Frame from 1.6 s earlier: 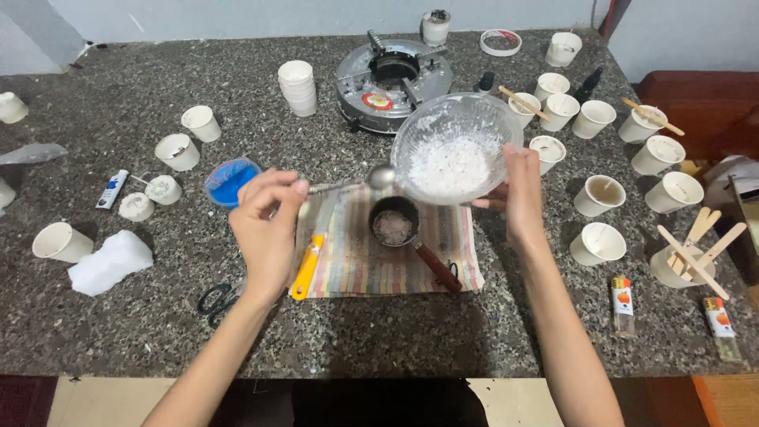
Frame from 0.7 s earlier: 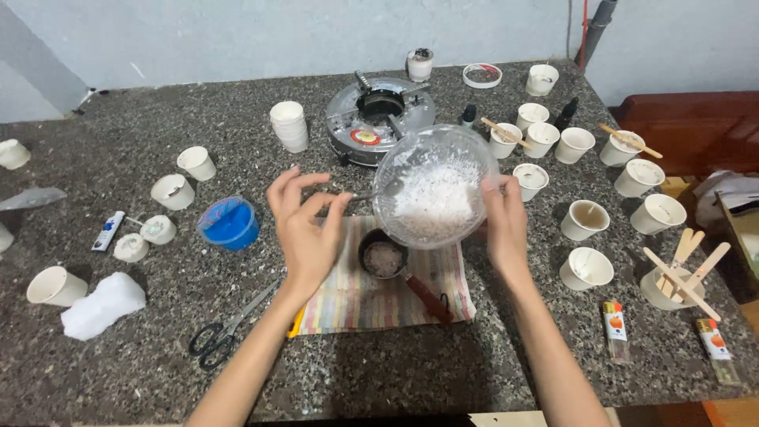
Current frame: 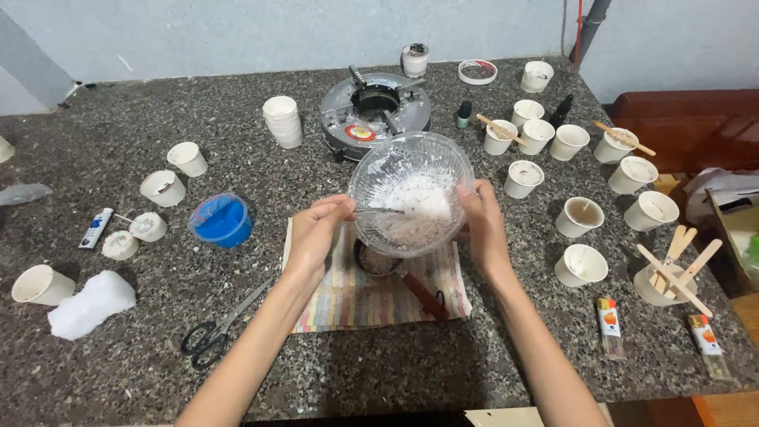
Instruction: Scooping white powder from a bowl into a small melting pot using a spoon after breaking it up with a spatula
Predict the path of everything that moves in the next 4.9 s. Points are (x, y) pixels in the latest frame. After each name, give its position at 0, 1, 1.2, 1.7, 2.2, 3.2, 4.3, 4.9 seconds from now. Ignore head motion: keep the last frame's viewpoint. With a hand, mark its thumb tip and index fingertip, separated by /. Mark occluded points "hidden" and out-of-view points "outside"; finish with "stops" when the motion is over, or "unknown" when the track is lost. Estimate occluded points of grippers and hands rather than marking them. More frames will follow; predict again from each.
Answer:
clear plastic bowl of white powder: (412, 195) (451, 171) (449, 173) (443, 176) (433, 171) (429, 180) (445, 170) (447, 170)
metal spoon: (382, 210) (338, 235) (343, 243) (342, 237) (368, 205) (371, 199) (361, 265) (349, 249)
left hand: (354, 206)/(356, 216) (305, 232)/(308, 241) (312, 241)/(312, 252) (313, 239)/(308, 252) (342, 199)/(336, 215) (341, 194)/(346, 202) (341, 270)/(336, 278) (329, 248)/(326, 258)
right hand: (459, 181)/(455, 183) (502, 170)/(496, 180) (500, 170)/(495, 180) (492, 175)/(490, 180) (487, 180)/(488, 174) (480, 177)/(478, 180) (496, 172)/(493, 178) (498, 172)/(494, 178)

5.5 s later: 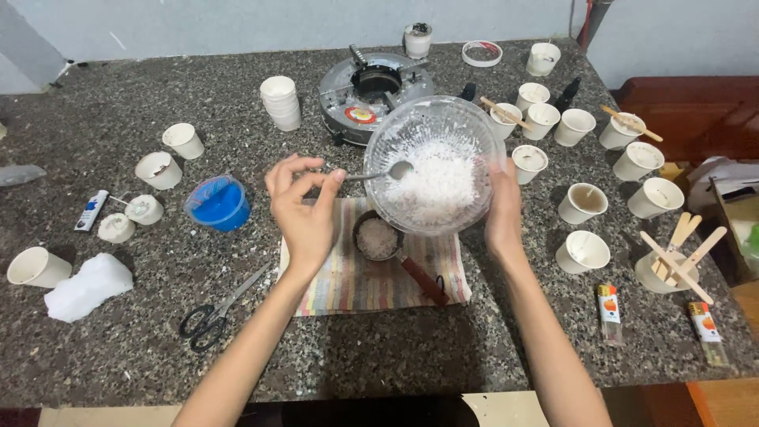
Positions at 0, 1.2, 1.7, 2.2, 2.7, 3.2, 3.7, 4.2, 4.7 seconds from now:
clear plastic bowl of white powder: (434, 166) (441, 157) (450, 154) (443, 157) (425, 170) (421, 182) (423, 179) stops
metal spoon: (369, 177) (360, 189) (341, 228) (332, 196) (384, 183) (396, 177) (386, 177) (398, 180) (432, 196)
left hand: (342, 173)/(335, 188) (324, 187)/(331, 194) (314, 221)/(310, 234) (292, 194)/(289, 213) (357, 185)/(352, 196) (374, 184)/(371, 194) (367, 190)/(361, 196) (388, 202)/(383, 203) (424, 220)/(419, 220)
right hand: (490, 163)/(475, 153) (493, 157)/(487, 163) (504, 155)/(499, 160) (501, 159)/(496, 165) (490, 161)/(482, 148) (480, 157)/(471, 137) (489, 156)/(475, 140) (480, 157)/(467, 137) (478, 164)/(459, 154)

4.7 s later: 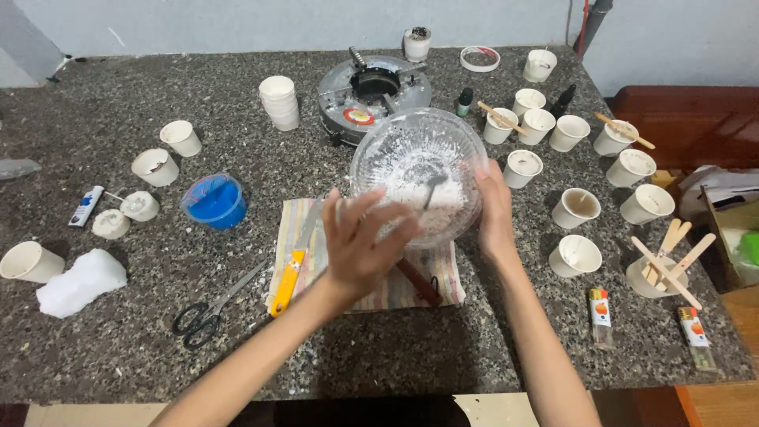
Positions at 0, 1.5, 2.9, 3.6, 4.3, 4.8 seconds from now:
clear plastic bowl of white powder: (419, 177) (435, 163) (426, 166) (415, 155) (433, 158) (447, 152)
metal spoon: (427, 199) (358, 187) (360, 183) (383, 197) (362, 194) (340, 227)
left hand: (418, 222)/(414, 223) (319, 183)/(328, 189) (338, 187)/(336, 196) (349, 195)/(357, 205) (319, 190)/(328, 200) (302, 226)/(308, 236)
right hand: (473, 168)/(454, 159) (489, 165)/(482, 170) (481, 171)/(478, 167) (446, 177)/(465, 166) (486, 165)/(482, 167) (497, 162)/(493, 166)

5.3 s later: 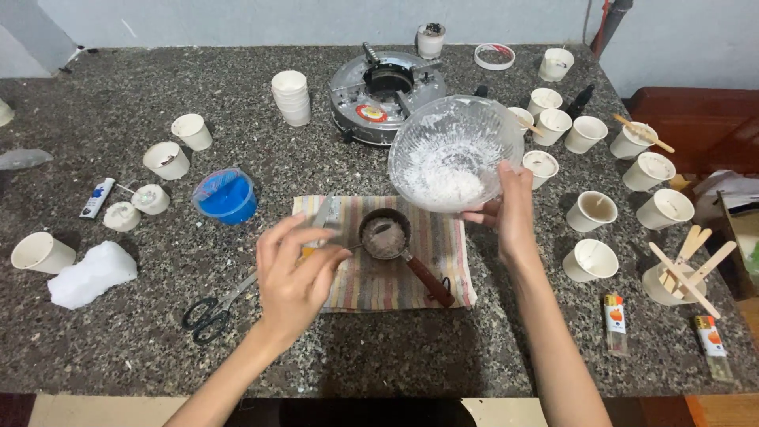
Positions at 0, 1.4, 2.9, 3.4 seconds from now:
clear plastic bowl of white powder: (455, 154) (431, 160) (429, 157) (426, 151)
metal spoon: (364, 240) (396, 204) (389, 192) (384, 195)
left hand: (342, 247)/(338, 255) (379, 221)/(373, 222) (382, 197)/(376, 199) (364, 200)/(352, 211)
right hand: (507, 161)/(502, 166) (476, 173)/(478, 159) (459, 193)/(482, 161) (446, 194)/(479, 166)

